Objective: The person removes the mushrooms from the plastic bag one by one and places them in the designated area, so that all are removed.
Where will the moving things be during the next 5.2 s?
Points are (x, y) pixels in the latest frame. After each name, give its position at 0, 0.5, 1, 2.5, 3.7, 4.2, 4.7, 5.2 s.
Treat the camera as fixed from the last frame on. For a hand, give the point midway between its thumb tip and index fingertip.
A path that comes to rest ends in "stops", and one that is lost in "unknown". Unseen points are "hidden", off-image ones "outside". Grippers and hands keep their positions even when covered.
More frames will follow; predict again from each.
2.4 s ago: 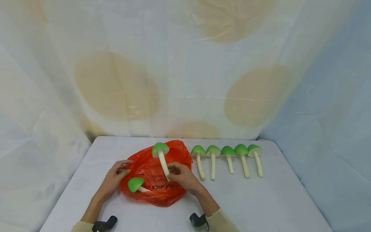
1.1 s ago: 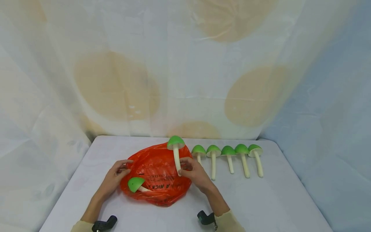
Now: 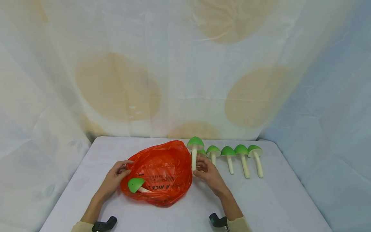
green-capped toy mushroom: (195, 152) (204, 155) (208, 160) (208, 167) stops
right hand: (194, 165) (203, 169) (208, 174) (210, 179) (211, 179) (211, 178) (201, 172) (172, 177)

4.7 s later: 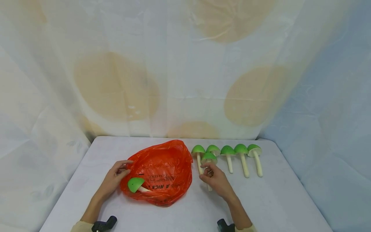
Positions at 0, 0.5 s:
right hand: (201, 172) (172, 176)

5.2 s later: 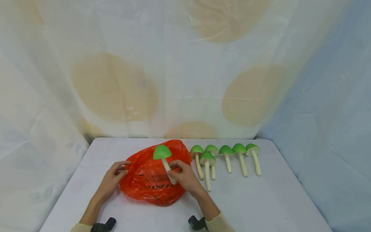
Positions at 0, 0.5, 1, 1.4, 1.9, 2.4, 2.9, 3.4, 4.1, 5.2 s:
green-capped toy mushroom: (165, 160) (177, 158) (188, 157) (194, 156) (204, 155) (216, 155) (225, 161) (225, 167) (225, 167) (230, 174)
right hand: (169, 169) (181, 166) (191, 164) (196, 164) (206, 162) (217, 162) (226, 168) (227, 173) (227, 172) (234, 180)

